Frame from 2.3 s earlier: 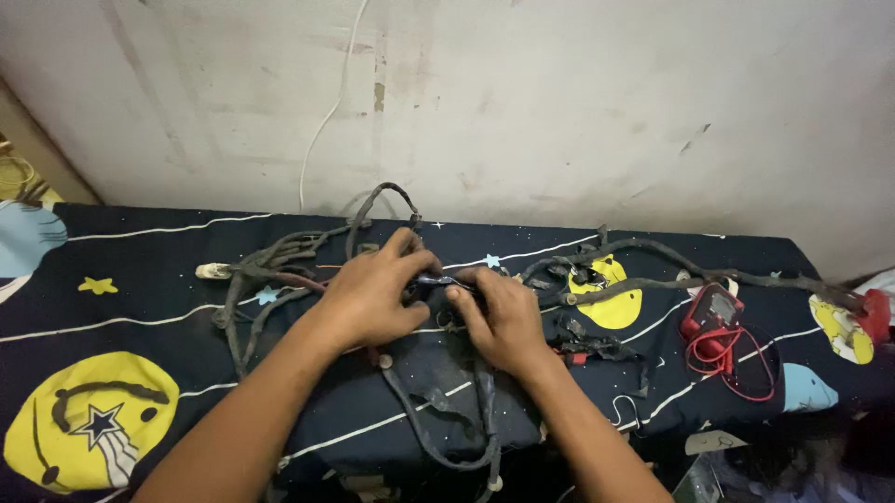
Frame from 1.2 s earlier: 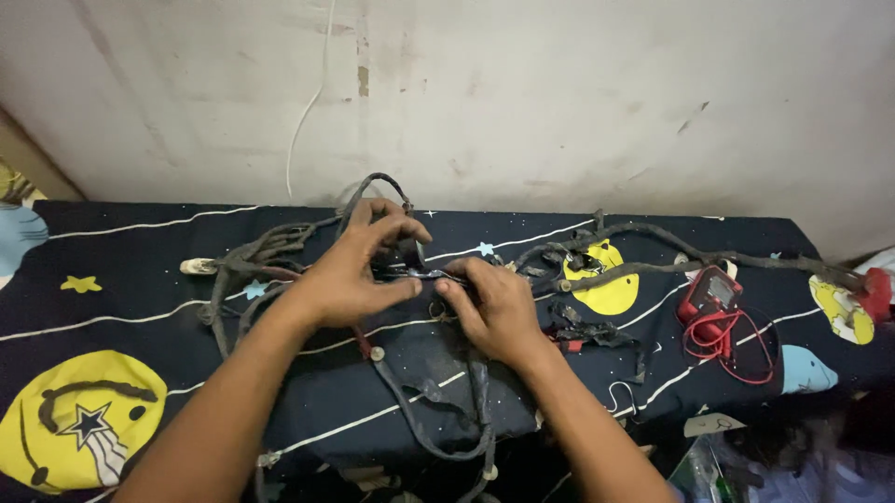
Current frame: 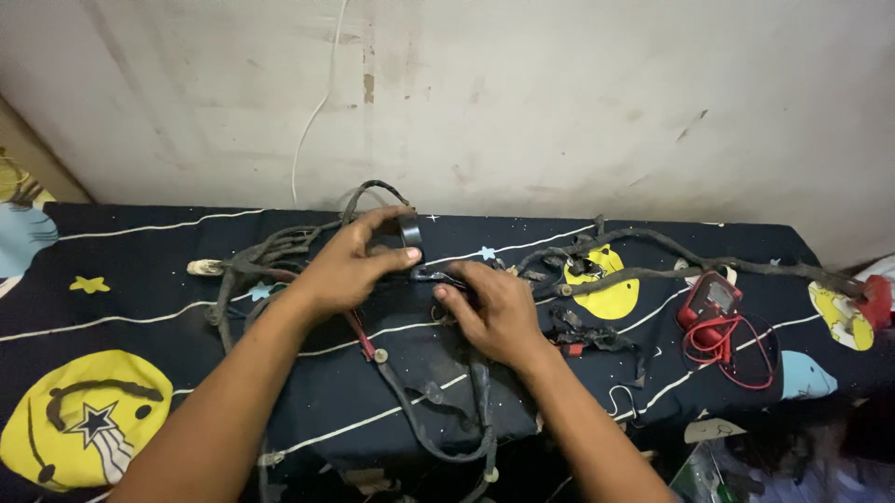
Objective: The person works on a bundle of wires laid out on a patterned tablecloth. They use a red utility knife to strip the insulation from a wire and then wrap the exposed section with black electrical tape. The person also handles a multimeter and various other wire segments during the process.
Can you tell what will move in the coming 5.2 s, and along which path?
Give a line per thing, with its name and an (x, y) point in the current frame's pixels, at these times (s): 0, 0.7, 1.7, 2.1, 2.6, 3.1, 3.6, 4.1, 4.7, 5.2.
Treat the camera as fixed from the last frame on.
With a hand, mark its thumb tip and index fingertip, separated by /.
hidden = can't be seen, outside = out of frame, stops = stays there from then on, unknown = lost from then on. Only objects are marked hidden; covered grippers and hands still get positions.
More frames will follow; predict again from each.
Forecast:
black electrical tape roll: (407, 235) (416, 248) (418, 268) (413, 294) (412, 319) (417, 298) (414, 297) (409, 282) (409, 262) (411, 252)
left hand: (416, 258)/(409, 211) (420, 286)/(424, 221) (426, 299)/(431, 240) (424, 285)/(431, 260) (429, 300)/(431, 280) (433, 322)/(432, 279) (424, 320)/(420, 272) (416, 311)/(421, 254) (416, 296)/(427, 259) (420, 279)/(425, 234)

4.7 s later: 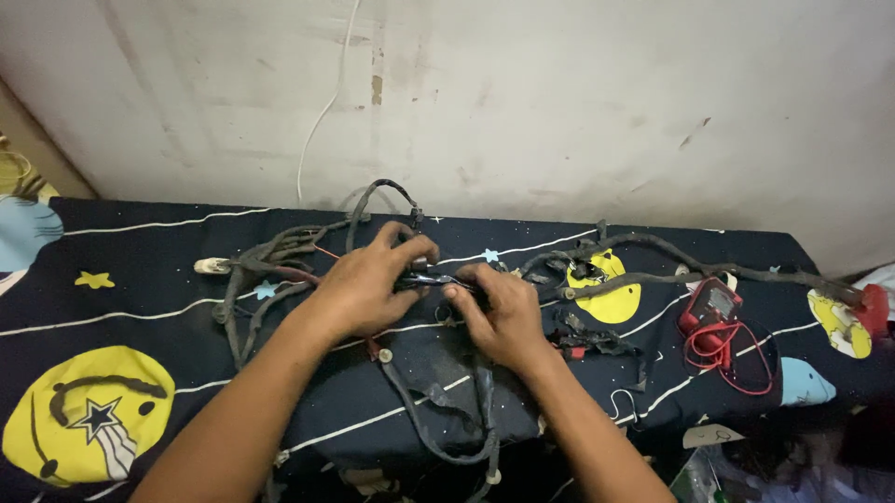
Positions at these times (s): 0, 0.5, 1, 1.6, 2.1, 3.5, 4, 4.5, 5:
black electrical tape roll: (414, 261) (416, 251) (415, 249) (416, 254) (420, 282) (416, 295) (416, 302) (407, 295) (407, 269)
left hand: (420, 296)/(432, 259) (425, 278)/(430, 234) (422, 295)/(429, 228) (422, 288)/(426, 238) (425, 325)/(436, 257) (425, 316)/(424, 282) (419, 337)/(418, 269) (419, 329)/(419, 267) (411, 295)/(438, 239)

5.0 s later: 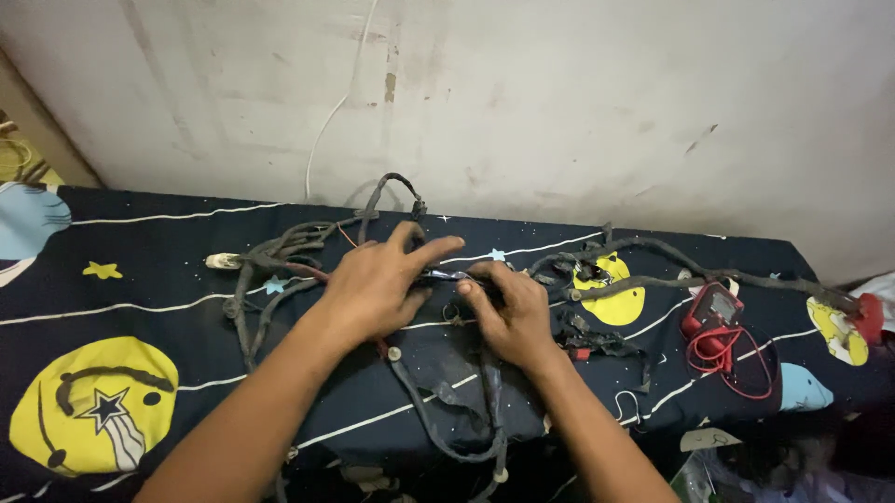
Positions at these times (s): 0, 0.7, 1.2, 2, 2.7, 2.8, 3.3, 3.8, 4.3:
black electrical tape roll: (418, 268) (423, 262) (422, 252) (428, 245) (428, 253) (431, 261) (428, 302) (427, 294) (421, 294)
left hand: (422, 295)/(450, 239) (432, 304)/(430, 264) (426, 281)/(429, 234) (435, 282)/(433, 224) (439, 291)/(439, 229) (436, 301)/(441, 238) (424, 333)/(446, 283) (442, 322)/(440, 269) (430, 321)/(436, 272)
right hand: (462, 281)/(467, 277) (462, 286)/(466, 281) (450, 298)/(461, 281) (445, 295)/(446, 274) (439, 293)/(439, 279) (440, 292)/(443, 279) (445, 287)/(444, 270) stops

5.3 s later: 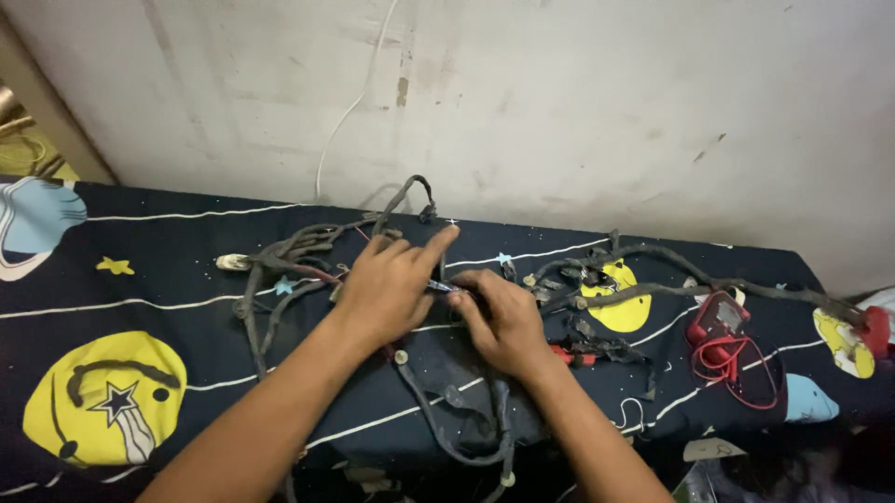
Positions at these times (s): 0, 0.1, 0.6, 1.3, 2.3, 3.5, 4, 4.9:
black electrical tape roll: (438, 268) (440, 266) (446, 249) (450, 275) (428, 297) (441, 300) (451, 246) (454, 279)
left hand: (426, 295)/(447, 229) (427, 299)/(450, 231) (438, 281)/(455, 231) (443, 268)/(456, 253) (440, 327)/(415, 301) (437, 324)/(447, 277) (426, 288)/(432, 262) (425, 305)/(441, 262)
right hand: (454, 292)/(452, 281) (452, 291)/(454, 283) (449, 288)/(448, 279) (459, 288)/(452, 276) (461, 287)/(455, 276) (466, 288)/(460, 276) (469, 283)/(463, 272) (463, 301)/(460, 303)

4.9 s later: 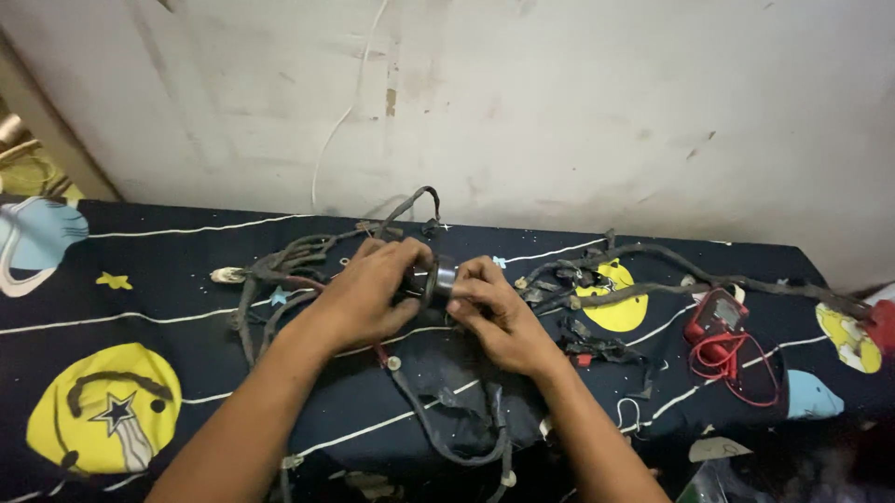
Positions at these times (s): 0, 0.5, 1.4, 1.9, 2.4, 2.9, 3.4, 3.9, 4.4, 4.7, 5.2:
black electrical tape roll: (441, 282) (427, 310) (424, 315) (423, 306) (419, 296) (426, 294) (426, 301) (423, 309) (421, 321) stops
gray-black wiring harness: (453, 291) (451, 295) (452, 293) (450, 289) (457, 281) (471, 285) (466, 288) (461, 296) (458, 305) stops
red utility knife: (579, 361) (579, 361) (579, 361) (579, 361) (579, 361) (579, 361) (549, 363) (522, 365) (520, 368) (525, 368) (530, 360)
left hand: (412, 309)/(427, 266) (403, 311)/(437, 287) (420, 355)/(425, 287) (428, 342)/(429, 283) (428, 321)/(419, 265) (428, 315)/(420, 267) (427, 328)/(416, 275) (418, 340)/(418, 288) (425, 352)/(415, 300) (423, 354)/(423, 301) (423, 343)/(416, 299)
right hand: (449, 304)/(447, 306) (453, 307)/(441, 327) (454, 299)/(452, 269) (452, 294)/(453, 285) (473, 278)/(478, 269) (494, 278)/(496, 279) (506, 350)/(523, 346) (505, 380)/(526, 357) (507, 381)/(523, 357) (514, 391)/(535, 360) (569, 371)/(588, 361)

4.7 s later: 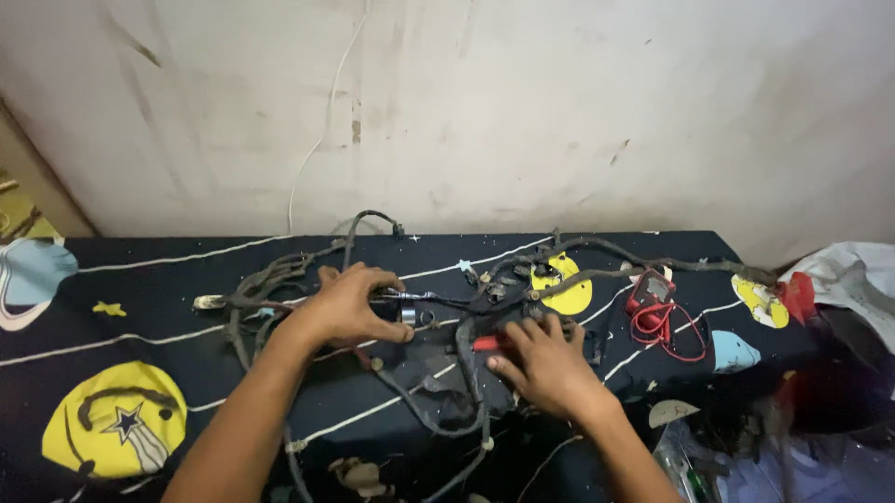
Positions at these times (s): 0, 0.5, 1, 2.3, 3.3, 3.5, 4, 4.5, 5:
red utility knife: (495, 342) (500, 340) (505, 341) (541, 337) (451, 320) (460, 282) (437, 271) (436, 281) (432, 279)
right hand: (488, 364)/(504, 339) (533, 346)/(549, 337) (542, 338)/(563, 330) (577, 337)/(580, 324) (464, 353)/(462, 333) (455, 311)/(468, 301) (433, 294)/(449, 281) (436, 299)/(451, 293) (436, 299)/(451, 291)

